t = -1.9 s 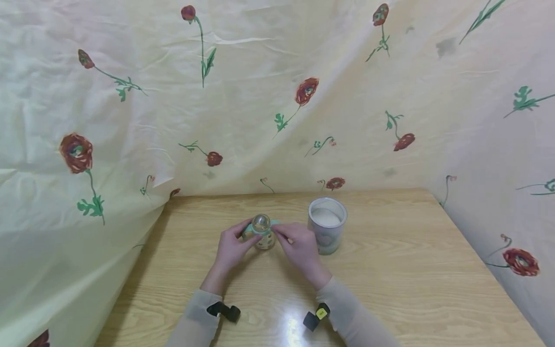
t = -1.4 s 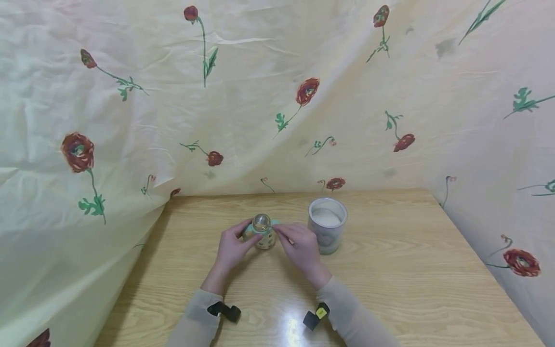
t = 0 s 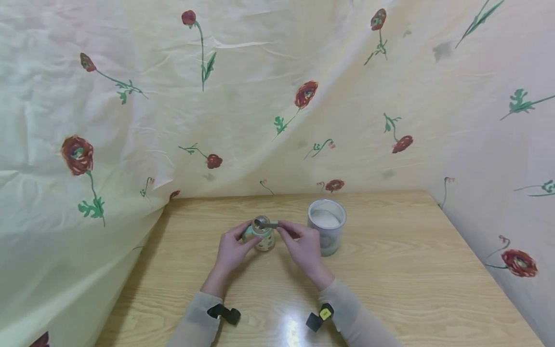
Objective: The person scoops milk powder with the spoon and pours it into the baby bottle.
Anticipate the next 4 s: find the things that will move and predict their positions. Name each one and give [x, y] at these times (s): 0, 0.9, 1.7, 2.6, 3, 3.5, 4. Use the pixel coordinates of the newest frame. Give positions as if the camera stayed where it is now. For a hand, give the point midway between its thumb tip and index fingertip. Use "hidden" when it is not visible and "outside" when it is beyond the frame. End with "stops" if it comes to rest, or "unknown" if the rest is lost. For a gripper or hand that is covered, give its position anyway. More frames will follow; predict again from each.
small metal measuring spoon: [271, 225] [277, 216] [288, 215] [338, 213] [339, 218] [336, 217] [333, 219]
left hand: [267, 228] [266, 227] [262, 221] [290, 222] [314, 225] [326, 216] [329, 215]
right hand: [287, 226] [300, 218] [314, 214] [364, 213] [357, 219] [350, 220] [347, 220]

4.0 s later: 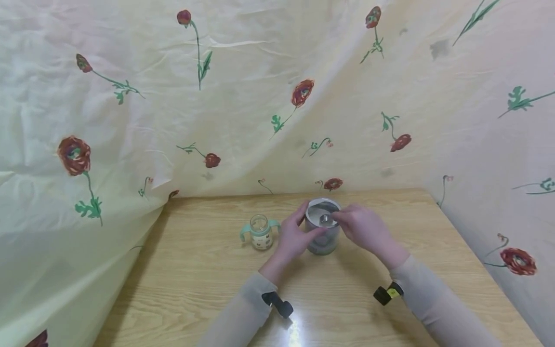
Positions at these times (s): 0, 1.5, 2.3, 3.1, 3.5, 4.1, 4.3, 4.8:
small metal measuring spoon: [330, 218] [338, 215] stops
right hand: [344, 219] [365, 212] stops

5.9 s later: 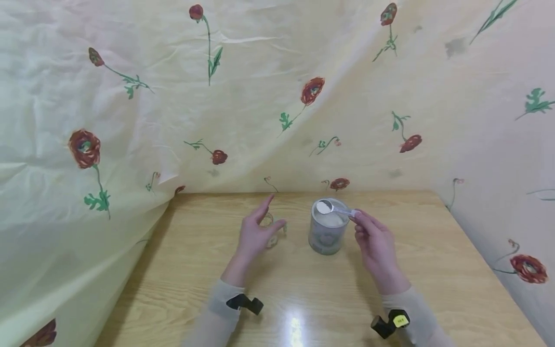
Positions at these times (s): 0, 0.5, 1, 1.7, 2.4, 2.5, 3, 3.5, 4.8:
small metal measuring spoon: [336, 209] [318, 208] [290, 217] [278, 217] [278, 217] [277, 217] [277, 219] [274, 222] [273, 225]
left hand: [289, 207] [269, 219] [269, 222] stops
right hand: [365, 211] [349, 212] [318, 220] [302, 219] [302, 218] [302, 218] [301, 219] [294, 226] [289, 229]

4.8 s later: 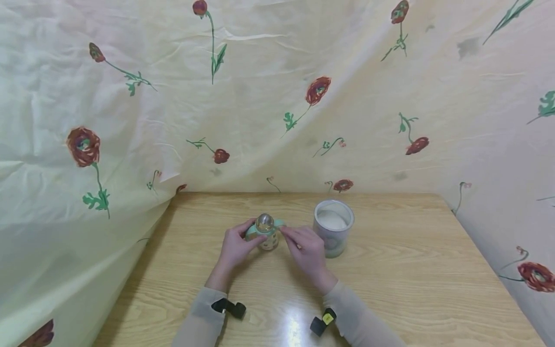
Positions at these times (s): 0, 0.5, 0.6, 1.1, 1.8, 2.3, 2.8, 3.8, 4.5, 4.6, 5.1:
small metal measuring spoon: [275, 227] [276, 226] [275, 226] [275, 226] [276, 223] [283, 217] [323, 207] [346, 221] [331, 216] [330, 217] [331, 221]
left hand: [272, 227] [272, 228] [272, 228] [272, 228] [272, 227] [270, 220] [278, 217] [331, 221] stops
right hand: [291, 232] [293, 231] [293, 231] [293, 231] [297, 227] [307, 222] [351, 214] [363, 220] [339, 219] stops

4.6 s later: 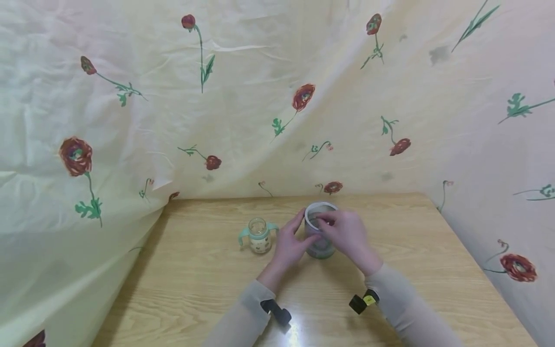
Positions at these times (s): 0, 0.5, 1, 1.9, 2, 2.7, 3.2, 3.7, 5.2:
small metal measuring spoon: [319, 217] [321, 221] [327, 220] [337, 216] [336, 217] [339, 214] [337, 216] [338, 215] [326, 217]
right hand: [326, 220] [327, 221] [341, 215] [364, 214] [364, 214] [366, 213] [365, 213] [365, 214] [355, 219]

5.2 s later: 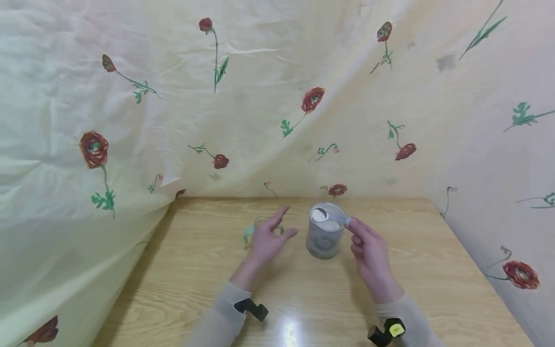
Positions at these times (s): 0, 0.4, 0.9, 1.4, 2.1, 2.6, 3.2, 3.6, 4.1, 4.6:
small metal measuring spoon: [332, 218] [312, 221] [280, 229] stops
left hand: [301, 217] [272, 218] [263, 223] [266, 225] stops
right hand: [360, 220] [340, 222] [307, 228] [300, 225] [290, 231] stops

